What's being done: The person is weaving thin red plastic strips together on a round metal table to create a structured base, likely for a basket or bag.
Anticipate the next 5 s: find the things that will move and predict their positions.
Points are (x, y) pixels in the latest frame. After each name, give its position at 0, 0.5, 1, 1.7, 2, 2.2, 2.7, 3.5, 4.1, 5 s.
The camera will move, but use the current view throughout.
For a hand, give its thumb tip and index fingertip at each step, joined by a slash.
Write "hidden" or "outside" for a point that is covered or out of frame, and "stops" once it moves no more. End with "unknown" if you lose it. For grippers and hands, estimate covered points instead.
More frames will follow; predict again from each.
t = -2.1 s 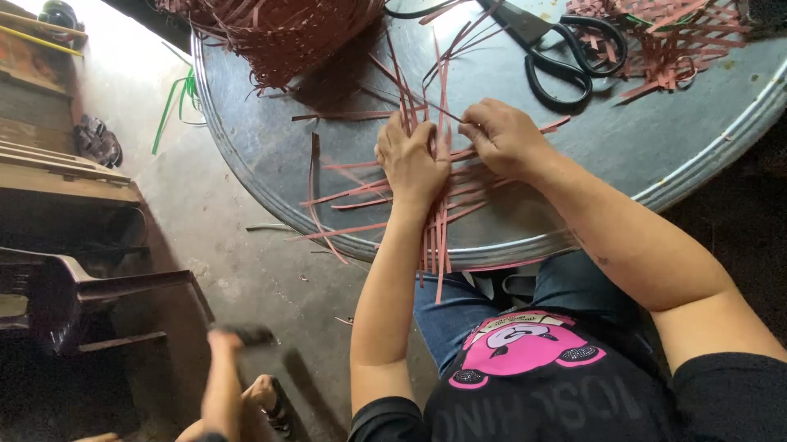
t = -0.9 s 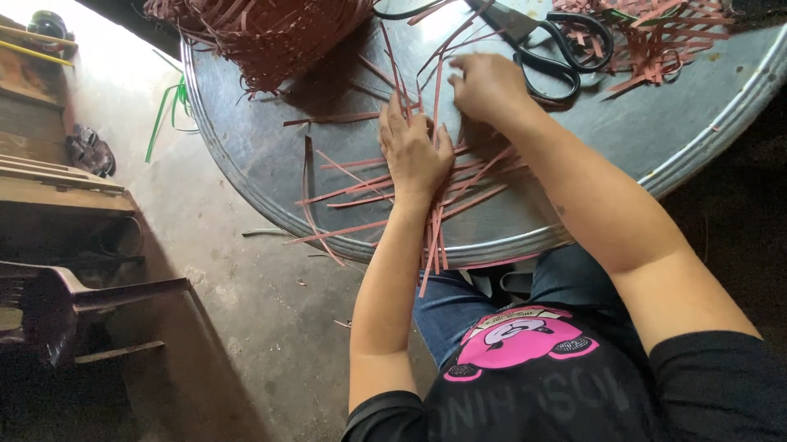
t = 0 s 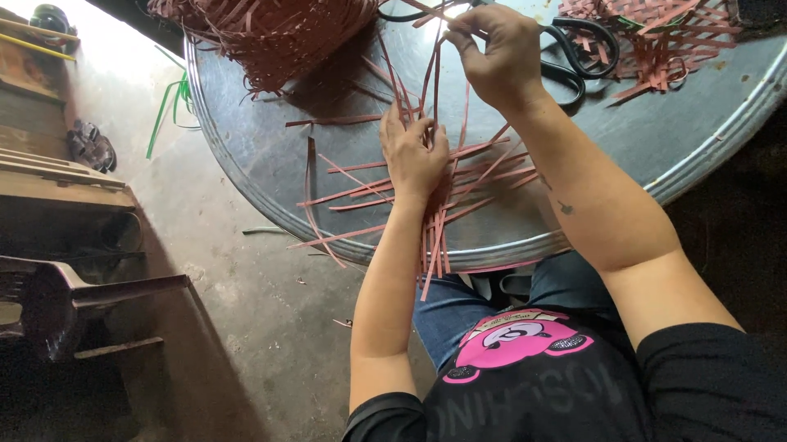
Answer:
thin red plastic strip: (473, 34) (490, 74) (505, 112) (495, 128) (498, 112) (492, 113) (458, 120) (439, 123) stops
left hand: (438, 132)/(434, 123) (437, 133)/(436, 133) (422, 134)/(438, 133) (424, 136)/(442, 141) (423, 136)/(441, 141) (424, 135)/(441, 138) (413, 133)/(423, 127) (426, 132)/(424, 125) (425, 134)/(425, 122) (415, 137)/(422, 124)
right hand: (449, 28)/(451, 26) (527, 61)/(510, 76) (505, 121)/(500, 116) (506, 124)/(499, 132) (519, 109)/(510, 115) (503, 117)/(501, 115) (503, 112)/(486, 128) (491, 115)/(484, 123) (495, 112)/(483, 118) (462, 118)/(460, 117)

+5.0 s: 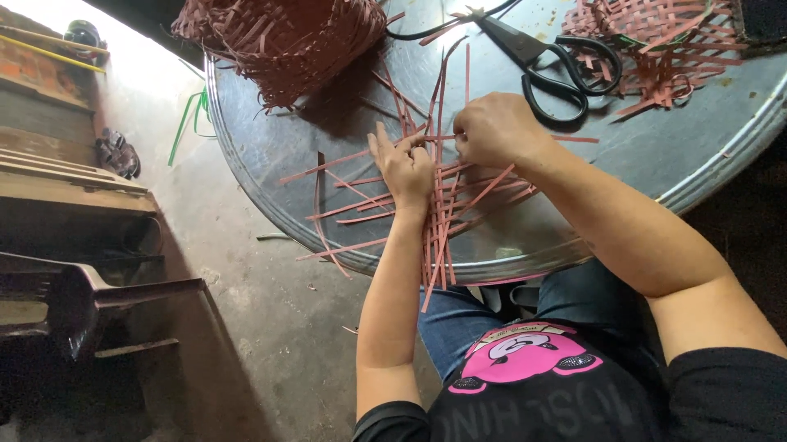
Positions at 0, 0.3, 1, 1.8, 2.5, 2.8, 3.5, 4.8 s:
left hand: (416, 153)/(424, 140) (414, 155)/(421, 137) (408, 154)/(419, 132) (421, 158)/(424, 141) (420, 155)/(410, 125) (410, 161)/(403, 122) (416, 157)/(396, 122) (420, 177)/(420, 168)
right hand: (460, 136)/(458, 135) (454, 134)/(462, 137) (464, 130)/(454, 132) (461, 135)/(458, 133) (429, 143)/(424, 146) (433, 143)/(431, 145) (409, 143)/(418, 150) (453, 150)/(461, 144)

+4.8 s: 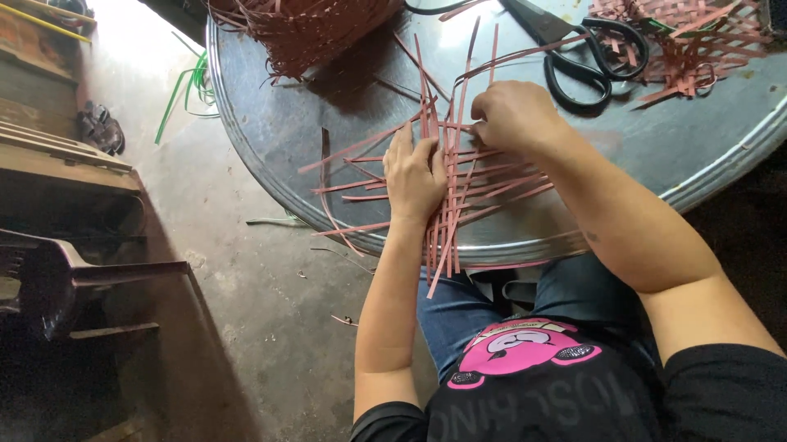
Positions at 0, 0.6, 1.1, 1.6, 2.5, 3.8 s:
left hand: (438, 154)/(437, 145) (440, 152)/(432, 133) (438, 154)/(432, 135) (438, 153)/(434, 136) (432, 154)/(430, 147) (422, 124)/(431, 118)
right hand: (473, 127)/(480, 123) (471, 131)/(467, 131) (480, 127)/(470, 129) (482, 126)/(465, 126) (465, 129)/(459, 124) (443, 114)/(442, 116)

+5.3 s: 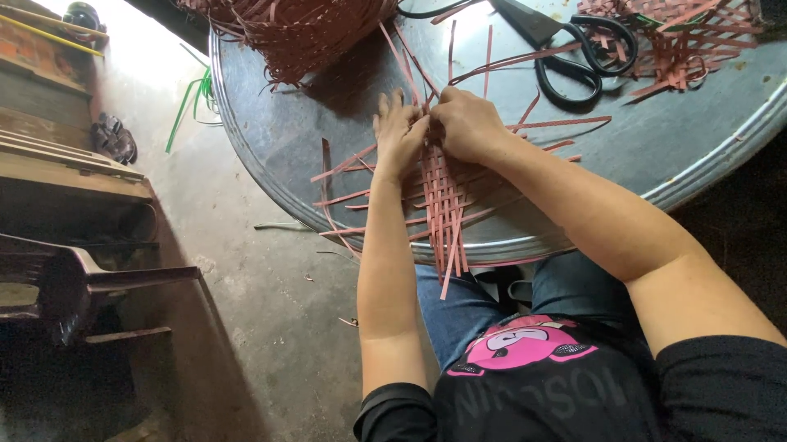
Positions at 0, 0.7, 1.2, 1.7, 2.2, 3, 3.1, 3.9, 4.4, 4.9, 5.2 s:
left hand: (431, 120)/(424, 122) (417, 131)/(419, 130) (413, 136)/(423, 123) (423, 139)/(425, 133) (422, 141)/(422, 140) (410, 150)/(412, 149) (408, 149)/(411, 148) (406, 143)/(414, 140) (416, 131)/(415, 130) (411, 141)/(410, 141) (408, 147)/(416, 143)
right hand: (432, 123)/(433, 125) (434, 124)/(437, 123) (432, 125)/(436, 124) (432, 126)/(435, 124) (428, 127)/(430, 128) (425, 142)/(437, 137) (426, 142)/(438, 137) (424, 141)/(423, 136) stops

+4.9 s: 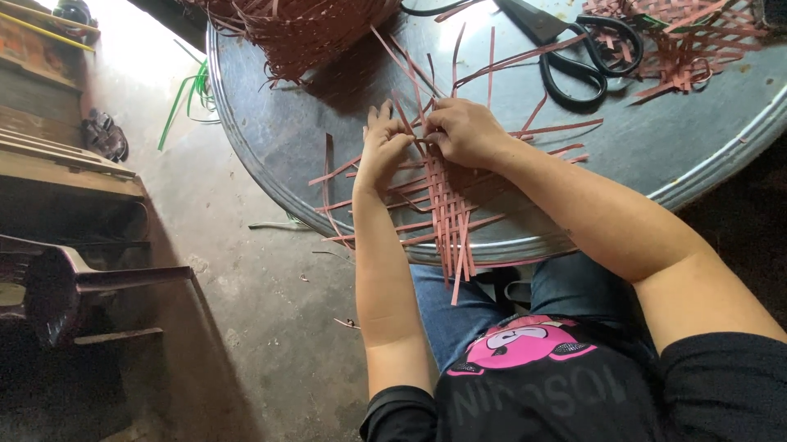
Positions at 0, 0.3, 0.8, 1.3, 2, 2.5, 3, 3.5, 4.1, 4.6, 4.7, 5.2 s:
left hand: (414, 139)/(414, 140) (412, 146)/(420, 141) (439, 166)/(416, 141) (444, 162)/(419, 143) (448, 162)/(405, 130) (448, 164)/(419, 151) (448, 164)/(419, 144) (448, 165)/(422, 159) (443, 164)/(420, 155) (469, 178)/(447, 152) (473, 185)/(450, 151) (481, 196)/(445, 153)
right hand: (426, 136)/(428, 136) (428, 136)/(428, 137) (430, 134)/(423, 130) (501, 142)/(509, 130) (488, 125)/(482, 125) (492, 128)/(492, 121) (484, 127)/(476, 131) (486, 108)/(485, 94) (499, 60)/(510, 61) (473, 120)/(492, 125) (465, 123)/(488, 127) (467, 136)/(464, 112)

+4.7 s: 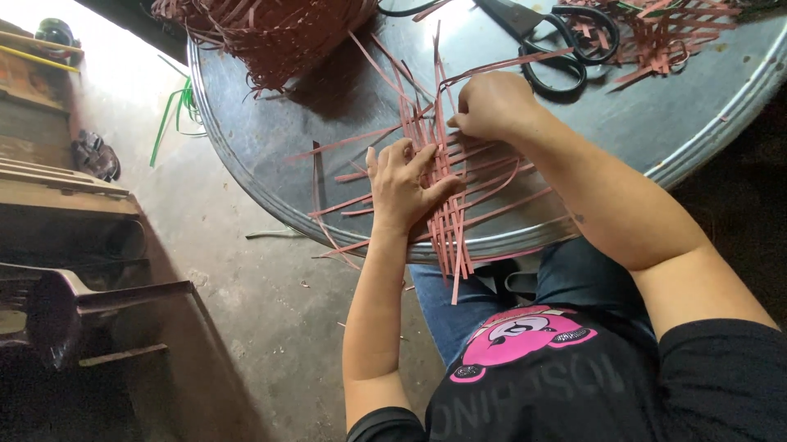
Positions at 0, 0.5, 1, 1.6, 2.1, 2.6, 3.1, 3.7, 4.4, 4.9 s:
woven lattice of red plastic strips: (443, 184) (441, 184) (442, 181) (442, 179) (443, 179) (449, 161) stops
thin red plastic strip: (443, 139) (439, 139) (435, 138) (434, 140) (435, 140) (442, 121) (442, 120) (442, 125) stops
left hand: (460, 183)/(435, 150) (468, 193)/(431, 153) (469, 191)/(436, 147) (466, 189)/(427, 149) (441, 174)/(424, 150) (426, 150)/(427, 132) (432, 155)/(422, 120) (432, 153)/(421, 131) stops
right hand: (449, 121)/(472, 123) (451, 134)/(447, 111) (448, 117)/(439, 106) (454, 111)/(458, 106) (447, 176)/(444, 143) (454, 171)/(459, 111) (449, 169)/(449, 112) (449, 168)/(441, 122) (449, 168)/(452, 115) (448, 168)/(456, 119)

